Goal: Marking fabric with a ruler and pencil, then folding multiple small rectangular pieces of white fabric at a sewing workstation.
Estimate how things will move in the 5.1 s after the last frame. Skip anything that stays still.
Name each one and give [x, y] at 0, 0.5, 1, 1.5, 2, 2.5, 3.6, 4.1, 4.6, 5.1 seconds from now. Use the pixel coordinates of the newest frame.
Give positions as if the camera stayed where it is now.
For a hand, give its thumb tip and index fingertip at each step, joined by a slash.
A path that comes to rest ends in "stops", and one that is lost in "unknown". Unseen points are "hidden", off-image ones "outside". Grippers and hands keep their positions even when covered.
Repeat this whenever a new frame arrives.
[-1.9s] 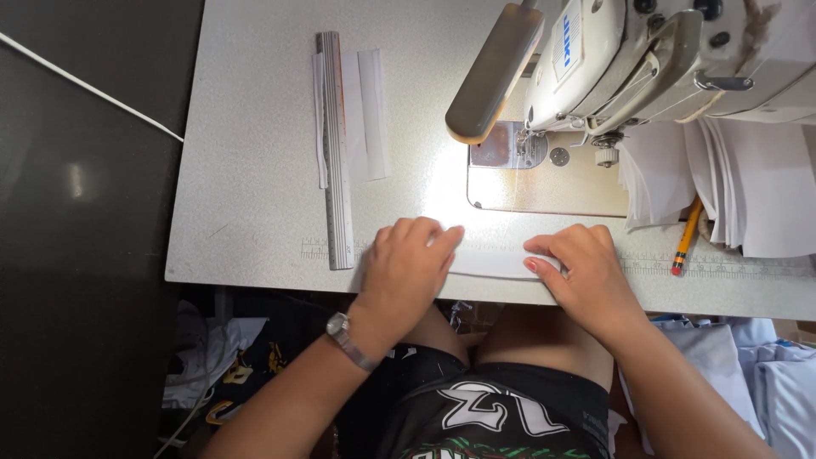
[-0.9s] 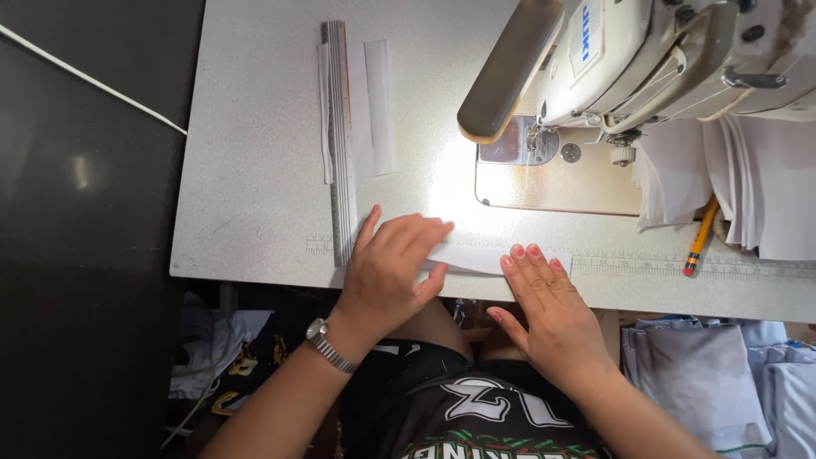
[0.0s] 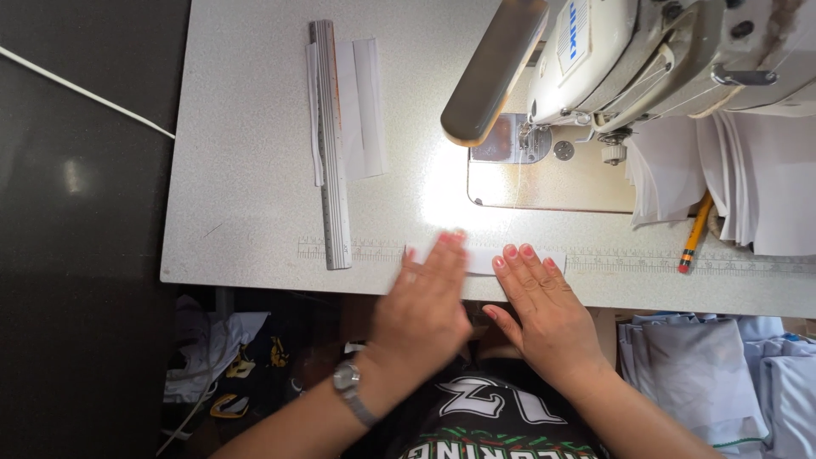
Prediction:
white fabric piece: [485, 260] [503, 278] outside outside stops
stack of white fabric pieces: [663, 170] [663, 170] [663, 170] [656, 140] [560, 212] [481, 243] [390, 213] [379, 171] [348, 94] [352, 121]
white fabric piece: hidden hidden hidden hidden hidden hidden [723, 167] [673, 149] [655, 167] [655, 167]
left hand: [449, 296]/[463, 243] [428, 312]/[401, 254] [487, 321]/[487, 273] [497, 330]/[494, 281] [551, 274]/[537, 249] [480, 236]/[456, 218] [386, 216]/[374, 173] [375, 165]/[357, 121] [312, 67]/[332, 66] [511, 261]/[513, 215]
right hand: [489, 307]/[498, 263] [602, 308]/[575, 297] [802, 211]/[809, 179] [650, 158]/[682, 133] [559, 268]/[571, 221] [640, 235]/[665, 206] [778, 166]/[783, 156] [651, 199]/[644, 181] [623, 220]/[625, 198] [535, 278]/[519, 266]

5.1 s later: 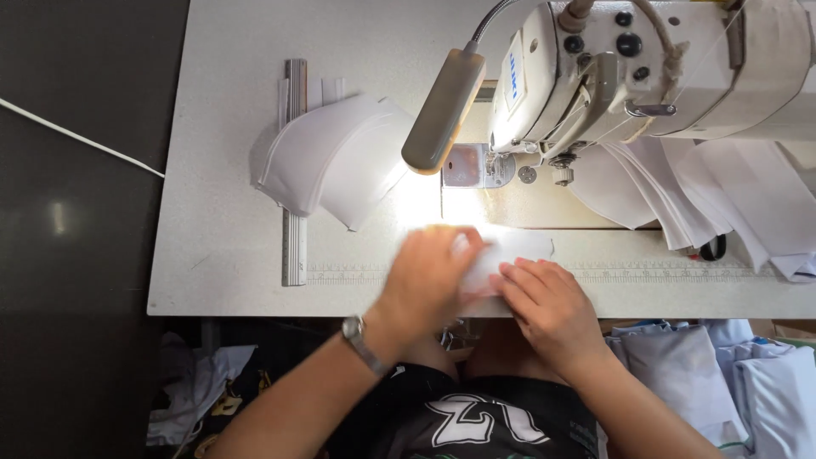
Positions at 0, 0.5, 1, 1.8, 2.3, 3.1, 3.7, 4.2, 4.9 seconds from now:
white fabric piece: [500, 258] [490, 269] [491, 268] [489, 269] [479, 295] [479, 285] [477, 279] [477, 277] [473, 273]
left hand: [487, 279]/[486, 237] [456, 298]/[455, 292] [453, 271]/[433, 274] [462, 276]/[461, 259] [437, 311]/[451, 309] [442, 278]/[435, 274] [433, 298]/[432, 289] [429, 279]/[413, 281] [454, 295]/[462, 286]
right hand: [511, 294]/[496, 284] [526, 284]/[523, 280] [533, 273]/[539, 273] [524, 285]/[511, 271] [511, 327]/[499, 311] [520, 277]/[526, 278] [519, 294]/[523, 288] [530, 289]/[540, 284] [513, 298]/[489, 281]

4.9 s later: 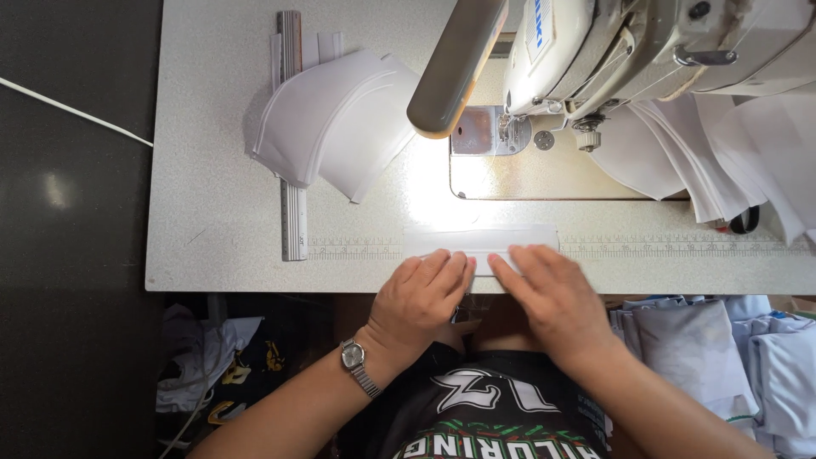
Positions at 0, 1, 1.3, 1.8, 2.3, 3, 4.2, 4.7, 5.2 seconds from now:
white fabric piece: [482, 250] [476, 267] [475, 267] [471, 269] [470, 287] [481, 256] [461, 257] [460, 262] [564, 215]
left hand: [461, 273]/[470, 263] [437, 266]/[428, 263] [445, 267]/[449, 245] [481, 306]/[491, 262] [415, 296]/[437, 284] [472, 274]/[481, 250] [418, 281]/[434, 254] [485, 319]/[440, 247] [337, 165]/[320, 137]
right hand: [524, 276]/[498, 259] [515, 259]/[518, 259] [513, 256]/[517, 254] [465, 324]/[465, 263] [510, 297]/[501, 273] [501, 261]/[510, 222] [460, 305]/[473, 248] [466, 307]/[481, 251] [603, 253]/[606, 245]

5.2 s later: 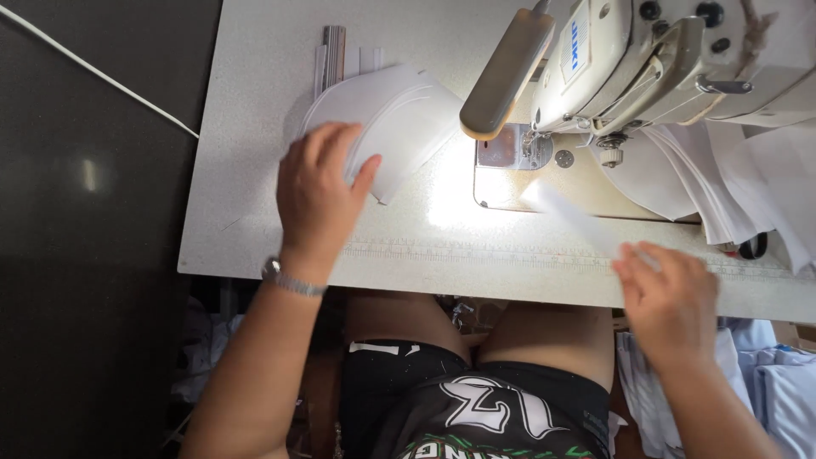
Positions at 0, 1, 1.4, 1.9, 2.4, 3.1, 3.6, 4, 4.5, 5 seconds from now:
white fabric piece: [648, 176] [648, 176] [648, 176] [705, 161] [694, 179] [692, 230] [514, 253] [513, 270] [527, 276] [664, 226]
white fabric piece: [581, 223] [627, 194] [617, 208] [631, 204] stops
white fabric piece: hidden [360, 102] [359, 104] [345, 50] [434, 240] [458, 233] [443, 180] [433, 187] [433, 187] [501, 242]
left hand: [374, 161]/[362, 134] [392, 146]/[388, 122] [365, 139]/[394, 108] [305, 49]/[302, 44] [445, 256]/[435, 256] [451, 263]/[458, 250] [443, 232]/[454, 202] [484, 302]/[480, 293] [460, 258]/[450, 244] [505, 314]/[507, 263]
right hand: [615, 264]/[618, 256] [564, 260]/[591, 217] [583, 268]/[602, 229] [726, 164]/[738, 175] [735, 180]/[746, 191] [752, 216]/[754, 192] [562, 251]/[578, 224] [542, 302]/[540, 288] [598, 289]/[593, 282] [698, 252]/[692, 254]

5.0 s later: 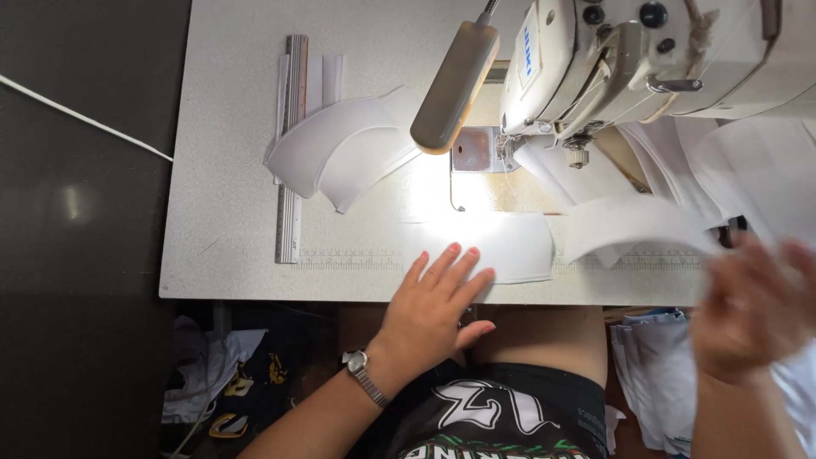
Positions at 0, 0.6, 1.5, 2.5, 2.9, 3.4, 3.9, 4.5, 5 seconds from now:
white fabric piece: [637, 224] [609, 191] stops
white fabric piece: [479, 247] [478, 249] [481, 258] [474, 283] [476, 282] [475, 270] [485, 270] [486, 264] [487, 263]
left hand: [489, 319]/[487, 268] [475, 296]/[492, 268] [445, 265]/[427, 265] [446, 321]/[464, 300] [449, 292]/[455, 292] [444, 267]/[439, 249] [460, 269]/[460, 262] [460, 277]/[465, 276] [481, 287]/[497, 264]
right hand: [673, 248]/[668, 250] [545, 269]/[559, 234] [520, 251]/[531, 259] [499, 323]/[488, 300] [512, 298]/[507, 285] [508, 265]/[518, 258] [512, 271]/[508, 259] [532, 274]/[524, 271] [542, 271]/[532, 265]

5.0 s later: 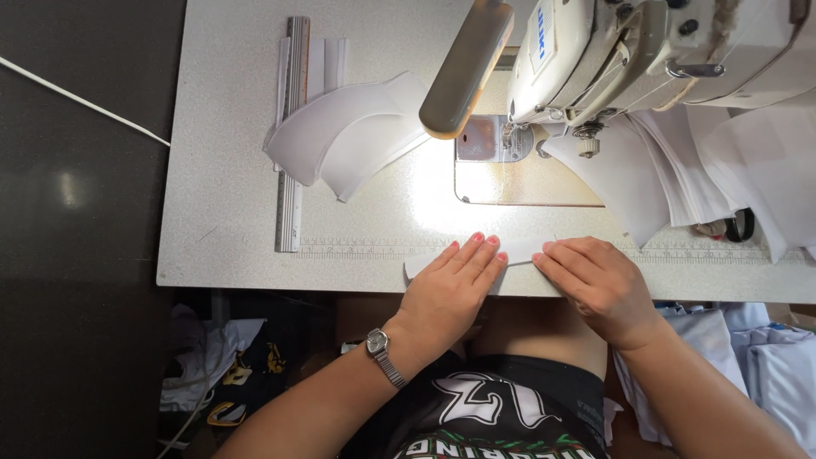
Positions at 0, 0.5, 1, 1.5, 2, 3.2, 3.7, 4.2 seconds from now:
white fabric piece: [491, 255] [484, 256] [477, 257] [482, 258] [482, 257] [656, 166] [672, 182] [672, 182]
white fabric piece: hidden hidden hidden hidden hidden [324, 103] [457, 249] [482, 263]
left hand: [484, 279]/[501, 256] [486, 282]/[501, 253] [421, 277]/[444, 263] [457, 252]/[457, 260] [462, 305]/[472, 258] [292, 129]/[306, 110] [467, 278]/[478, 281] [434, 280]/[437, 274]
right hand: [547, 264]/[537, 258] [490, 292]/[491, 246] [508, 291]/[504, 252] [509, 290]/[505, 254] [508, 288]/[504, 252] [679, 215]/[691, 186] [488, 309]/[486, 270] [526, 281]/[525, 279]

